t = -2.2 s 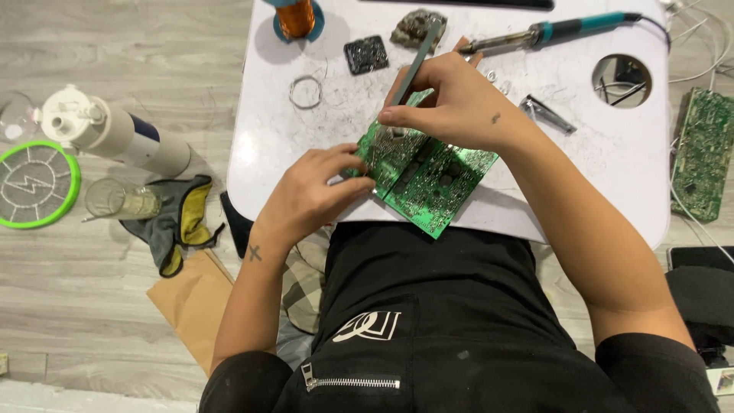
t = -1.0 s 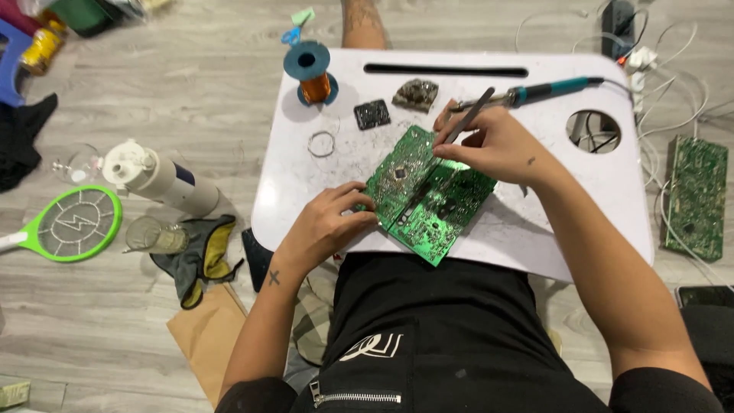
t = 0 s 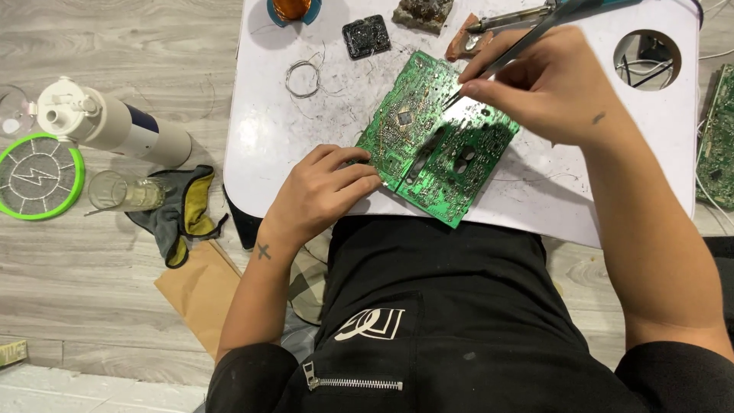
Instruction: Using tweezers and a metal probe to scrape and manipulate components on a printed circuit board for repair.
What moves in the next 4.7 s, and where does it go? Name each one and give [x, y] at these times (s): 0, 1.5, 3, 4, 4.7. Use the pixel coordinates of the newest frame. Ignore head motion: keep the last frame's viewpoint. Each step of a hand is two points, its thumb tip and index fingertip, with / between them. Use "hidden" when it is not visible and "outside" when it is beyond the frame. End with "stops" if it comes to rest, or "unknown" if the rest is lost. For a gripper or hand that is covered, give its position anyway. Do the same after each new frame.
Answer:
green printed circuit board: [438, 139] [435, 138] [438, 139] [437, 140] [429, 123]
metal tweezers: [505, 57] [540, 24] [508, 46] [514, 47] [558, 87]
left hand: [370, 183]/[374, 179] [379, 192]/[381, 188] [370, 188]/[381, 183] [378, 192]/[393, 182] [402, 213]/[413, 202]
right hand: [468, 93]/[468, 82] [523, 29]/[532, 14] [506, 43]/[516, 45] [494, 58]/[499, 43] [500, 136]/[497, 120]

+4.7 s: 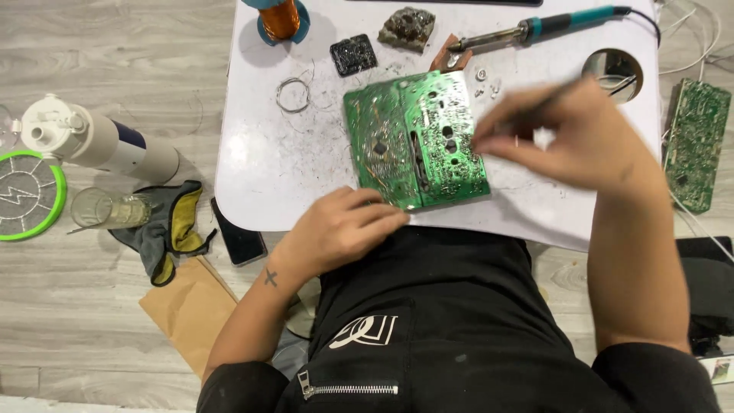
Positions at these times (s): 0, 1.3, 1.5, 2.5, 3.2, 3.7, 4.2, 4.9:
metal tweezers: [530, 111] [492, 193] [489, 195] [489, 194] [485, 201] [484, 222] [494, 197] [494, 193]
left hand: [394, 224]/[404, 214] [429, 204]/[426, 200] [418, 198]/[423, 199] [420, 199]/[419, 201] [419, 196]/[420, 195] [431, 201]/[429, 198] stops
right hand: [481, 153]/[478, 140] [456, 205]/[463, 201] [453, 207]/[461, 203] [454, 201]/[460, 197] [450, 206]/[455, 204] [454, 215]/[456, 217] [452, 208]/[462, 204] [454, 208]/[461, 200]

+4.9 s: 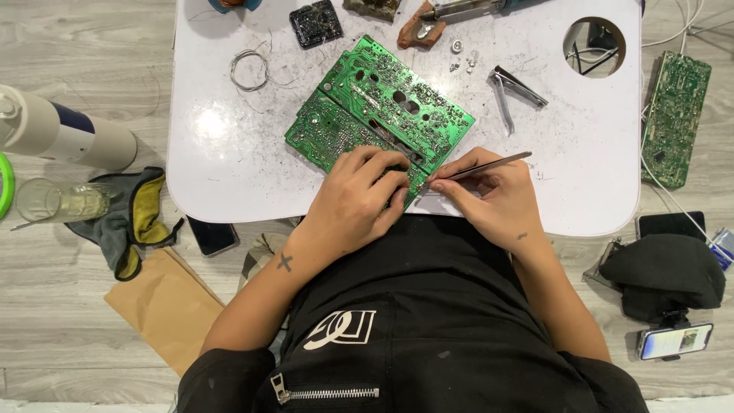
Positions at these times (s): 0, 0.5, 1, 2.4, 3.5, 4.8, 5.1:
left hand: [406, 186]/[406, 181] [405, 184]/[405, 180] [405, 185]/[402, 181] [392, 181]/[396, 185] [398, 173]/[394, 176] stops

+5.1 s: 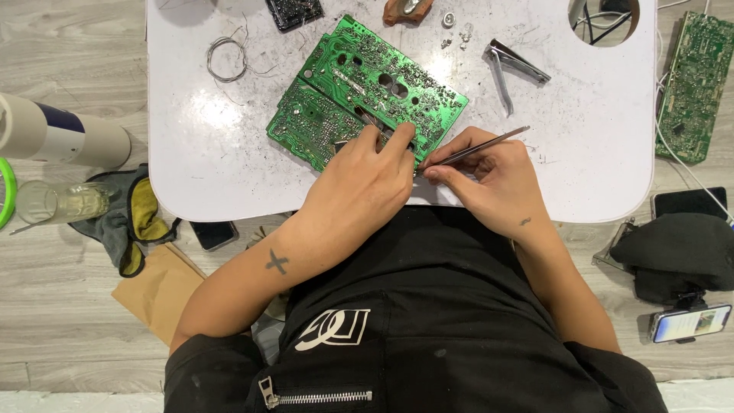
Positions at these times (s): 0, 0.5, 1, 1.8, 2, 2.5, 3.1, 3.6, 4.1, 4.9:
metal tweezers: [473, 149] [473, 148] [471, 147] [472, 148] [472, 151] [467, 200] [472, 205] [470, 190] [470, 187] [439, 227]
right hand: [428, 170]/[435, 161] [429, 170]/[433, 161] [428, 168]/[432, 159] [429, 169]/[433, 160] [426, 169]/[433, 161] [426, 178]/[422, 188] [437, 189]/[438, 196] [424, 181]/[433, 181] [424, 180]/[431, 180] [420, 214]/[413, 204]

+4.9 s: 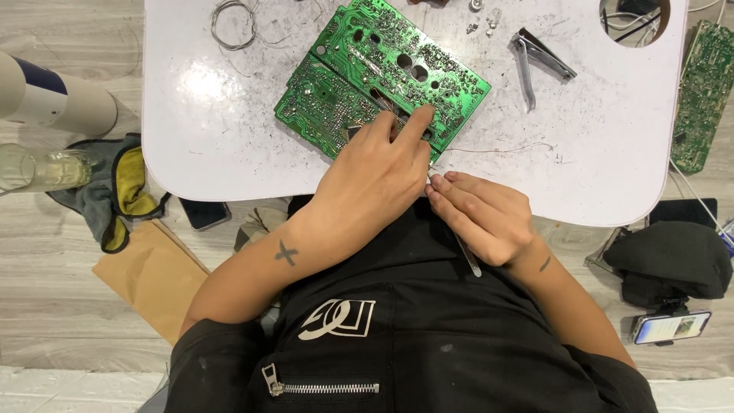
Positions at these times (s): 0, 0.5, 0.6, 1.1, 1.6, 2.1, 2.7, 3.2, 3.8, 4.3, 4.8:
green printed circuit board: [382, 86] [386, 89] [387, 91] [375, 107] [374, 119] [361, 125] [382, 161] stops
metal tweezers: [455, 225] [479, 218] [482, 214] [496, 224] [446, 182] [373, 123] [374, 114] [353, 119] [344, 113] [343, 114] [347, 105]
left hand: [405, 142]/[404, 151] [403, 155]/[394, 154] [405, 167]/[394, 158] [347, 190]/[335, 174] [273, 149]/[266, 117] [269, 118]/[274, 91] [296, 101]/[302, 84] [296, 112]/[302, 92] stops
right hand: [438, 211]/[429, 200] [442, 192]/[452, 193] [443, 191]/[453, 191] [437, 231]/[449, 212] [402, 177]/[394, 159] [366, 142]/[353, 129] [381, 123]/[362, 110] [379, 114]/[348, 111] [365, 110]/[342, 112] [368, 113]/[344, 114] [356, 101]/[346, 90]

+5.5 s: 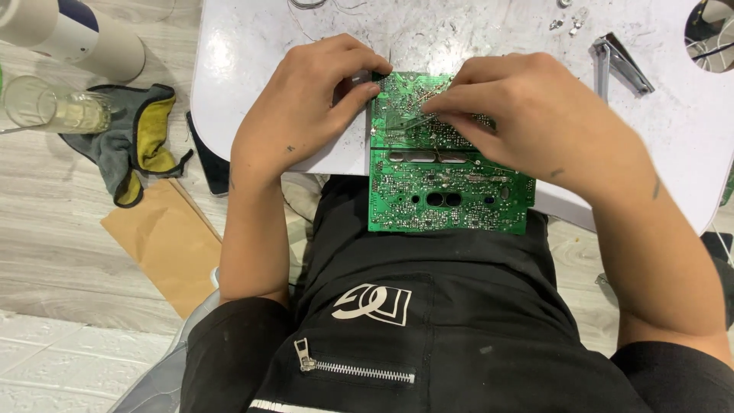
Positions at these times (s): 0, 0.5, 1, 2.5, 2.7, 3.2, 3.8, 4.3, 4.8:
metal tweezers: [424, 116] [427, 115] [424, 112] [422, 108] [422, 111] [425, 110] [417, 135] [516, 146] [585, 135]
left hand: [372, 91]/[386, 70] [372, 90]/[386, 69] [370, 91]/[385, 70] [370, 90]/[383, 67] [368, 92]/[381, 70] [367, 91]/[379, 71] [370, 89]/[380, 71] [378, 100]/[381, 97] [377, 120]/[382, 117]
right hand: [460, 120]/[434, 108] [447, 115]/[426, 104] [450, 110]/[425, 104] [437, 112]/[418, 101] [439, 111]/[419, 105] [438, 115]/[418, 107] [426, 143]/[412, 110] [524, 160]/[507, 113] [574, 166]/[572, 124]

